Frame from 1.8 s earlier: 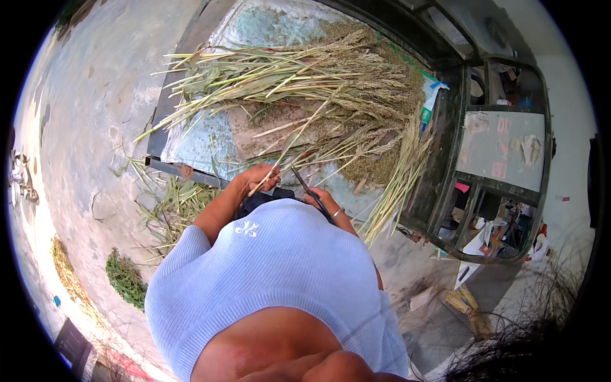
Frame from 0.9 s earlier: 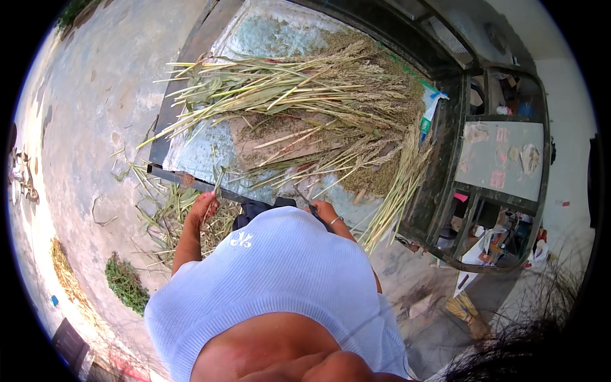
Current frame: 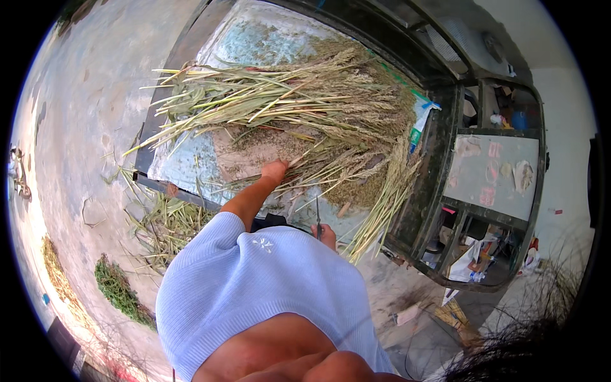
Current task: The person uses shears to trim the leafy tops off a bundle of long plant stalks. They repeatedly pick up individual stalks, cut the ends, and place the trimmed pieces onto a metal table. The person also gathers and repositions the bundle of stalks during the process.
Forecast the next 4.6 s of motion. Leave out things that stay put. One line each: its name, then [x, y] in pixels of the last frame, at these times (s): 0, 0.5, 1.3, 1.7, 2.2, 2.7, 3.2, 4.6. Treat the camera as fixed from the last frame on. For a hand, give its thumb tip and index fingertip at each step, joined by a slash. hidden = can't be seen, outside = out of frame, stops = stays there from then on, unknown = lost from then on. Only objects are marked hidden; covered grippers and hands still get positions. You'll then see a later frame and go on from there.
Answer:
dark metal shears: [318, 220] [319, 222] [305, 214] [315, 219] [320, 221] [315, 216] [315, 218] [298, 212]
reddish stalk with seed head: hidden [293, 129] [278, 175] [303, 175] hidden hidden hidden hidden
yellow-green stalk with seed head: hidden hidden hidden hidden [320, 121] [316, 123] [306, 134] [304, 139]
left hand: [284, 173]/[284, 164] [255, 128]/[254, 126] [237, 193]/[230, 192] [266, 168]/[266, 163] [271, 142]/[270, 136] [277, 171]/[276, 176] [276, 167]/[282, 174] [268, 180]/[272, 190]
right hand: [311, 227]/[318, 228] [311, 228]/[318, 227] [297, 222]/[303, 220] [307, 226]/[314, 226] [313, 229]/[318, 228] [307, 220]/[314, 219] [307, 223]/[313, 222] [291, 214]/[299, 211]

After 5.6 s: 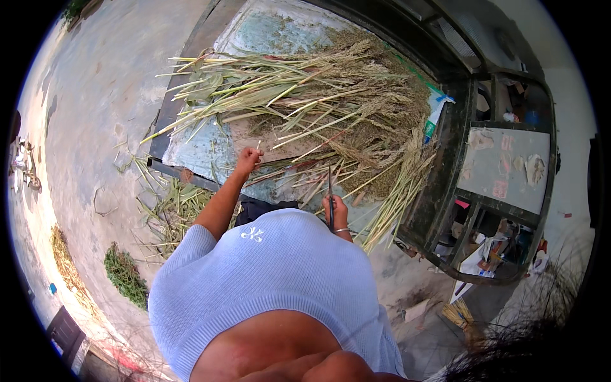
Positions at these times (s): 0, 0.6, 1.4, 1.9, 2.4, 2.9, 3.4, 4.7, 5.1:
dark metal shears: [330, 198] [313, 197] [311, 191] [317, 201] [330, 202] [333, 199] [306, 188] [337, 202] [338, 204]
red-streaked stalk with seed head: hidden [325, 130] [338, 141] [333, 126] hidden hidden hidden hidden hidden
thin stalk with seed head: hidden hidden hidden hidden [339, 127] [343, 131] [321, 129] [337, 120] hidden
left hand: [259, 150]/[258, 152] [280, 152]/[279, 155] [282, 176]/[281, 178] [289, 133]/[287, 130] [312, 136]/[305, 130] [308, 150]/[302, 149] [283, 175]/[281, 180] [308, 162]/[307, 163] [329, 126]/[322, 118]
right hand: [322, 200]/[327, 198] [300, 194]/[308, 189] [300, 192]/[308, 195] [310, 206]/[318, 205] [322, 206]/[328, 202] [325, 206]/[331, 197] [293, 184]/[296, 188] [329, 206]/[330, 204] [330, 207]/[334, 203]

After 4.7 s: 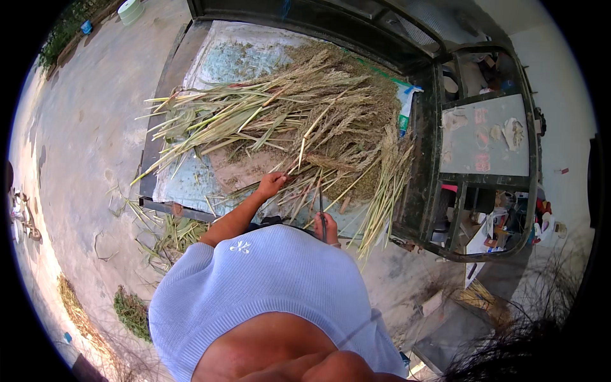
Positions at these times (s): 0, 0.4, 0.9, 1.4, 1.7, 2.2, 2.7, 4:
dark metal shears: [322, 212] [324, 213] [311, 205] [288, 211] [299, 214] [311, 213] [315, 206] [304, 211]
cream stalk with seed head: hidden [319, 114] [314, 143] [299, 162] [305, 159] [305, 159] [305, 159] hidden
short yellow stalk with seed head: hidden hidden hidden hidden hidden [289, 108] [295, 86] hidden
left hand: [286, 178]/[286, 180] [300, 140]/[292, 134] [288, 179]/[285, 186] [254, 203]/[253, 209] [216, 200]/[211, 194] [283, 117]/[276, 113] [287, 103]/[283, 111] [254, 109]/[250, 101]
right hand: [314, 216]/[316, 214] [316, 217]/[320, 213] [305, 210]/[304, 204] [280, 217]/[288, 215] [293, 220]/[298, 220] [304, 217]/[307, 214] [307, 207]/[307, 205] [294, 214]/[301, 211]

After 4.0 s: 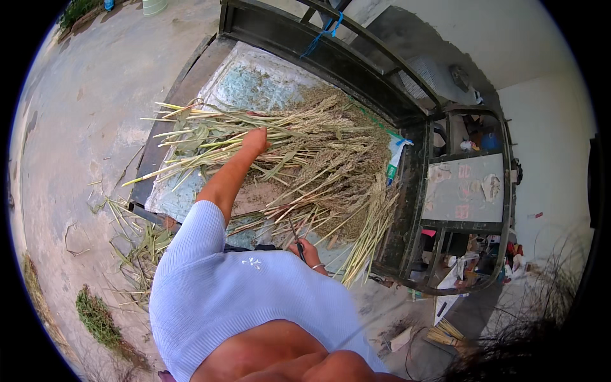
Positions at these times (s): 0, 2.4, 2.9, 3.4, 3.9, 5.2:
dark metal shears: [299, 244] [314, 255] [308, 254] [305, 251] [306, 249] [238, 247]
slender stalk with brown seed head: [296, 131] [332, 130] [305, 180] stops
long thick stalk with seed head: hidden [259, 201] [281, 188] [239, 214] [231, 215] [221, 238]
left hand: [266, 141]/[263, 133] [326, 164]/[325, 168] [280, 191]/[281, 198] [257, 210]/[253, 208] [287, 214]/[282, 214] [220, 243]/[215, 243]
right hand: [290, 246]/[295, 244] [307, 258]/[311, 255] [301, 258]/[305, 256] [298, 256]/[302, 254] [301, 257]/[304, 255] [228, 246]/[236, 252]

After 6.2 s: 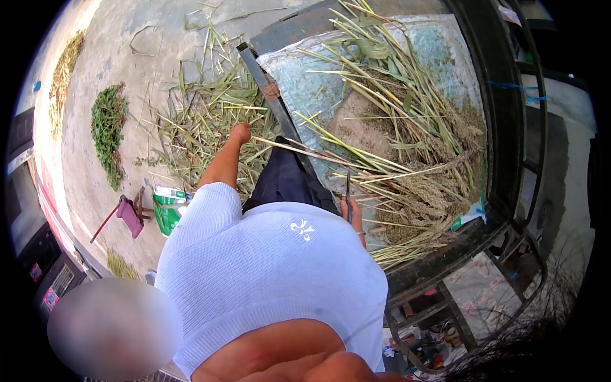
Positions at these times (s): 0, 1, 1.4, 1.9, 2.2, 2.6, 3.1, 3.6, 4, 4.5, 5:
dark metal shears: [348, 199] [280, 173] [287, 172] [324, 198] [313, 183] [313, 193] [357, 205] [360, 204] [345, 163] [353, 184] [377, 212]
long pale stalk with seed head: [329, 159] [338, 163] [347, 162] [347, 162] hidden hidden hidden hidden hidden hidden hidden
dark red stalk with seed head: hidden hidden hidden [342, 168] [342, 173] [357, 172] hidden hidden hidden hidden hidden
straw-colored stalk with seed head: hidden hidden hidden hidden hidden hidden [398, 109] [386, 134] [386, 145] [400, 132] [416, 154]
left hand: [247, 133]/[251, 127] [266, 142]/[267, 148] [260, 142]/[258, 144] [295, 155]/[288, 153] [288, 166]/[279, 165] [263, 157]/[257, 153] [370, 104]/[369, 97] [327, 123]/[323, 124] [326, 146]/[317, 148] [308, 130]/[306, 120] [381, 149]/[383, 146]
right hand: [340, 202]/[342, 201] [270, 166]/[274, 169] [278, 168]/[284, 177] [314, 190]/[317, 194] [304, 179]/[306, 187] [305, 193]/[313, 198] [349, 208]/[351, 209] [353, 208]/[356, 204] [336, 163]/[336, 163] [345, 178]/[350, 185] [370, 213]/[371, 213]

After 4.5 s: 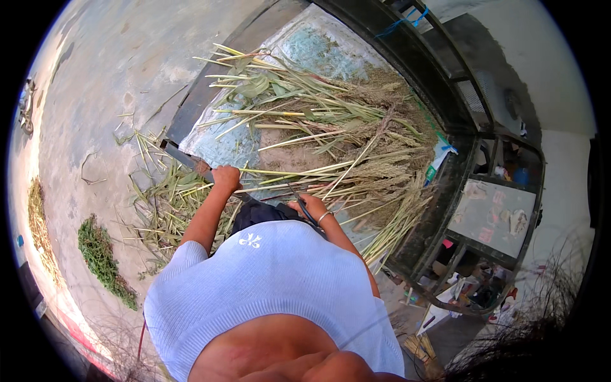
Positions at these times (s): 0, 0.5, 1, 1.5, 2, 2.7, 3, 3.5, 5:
dark metal shears: [302, 203] [338, 212] [342, 215] [341, 215] [302, 204] [299, 201] [299, 208] [300, 211] [355, 234]
straw-colored stalk with seed head: [313, 138] [342, 144] [358, 173] hidden hidden hidden hidden hidden hidden
leafy green stalk: hidden [301, 127] [301, 127] [303, 127] [309, 157] [308, 170] [319, 172] [322, 172] [354, 160]
left hand: [242, 182]/[237, 175] [312, 159]/[313, 155] [329, 187]/[326, 179] [265, 133]/[261, 133] [256, 187]/[251, 185] [235, 211]/[231, 207] [238, 219]/[236, 219] [243, 231]/[243, 230] [325, 184]/[327, 174]
right hand: [291, 203]/[301, 205] [331, 217]/[334, 216] [334, 217]/[336, 215] [333, 219]/[336, 216] [293, 207]/[296, 203] [288, 203]/[296, 204] [290, 212]/[299, 208] [289, 211]/[294, 209] [350, 231]/[349, 232]

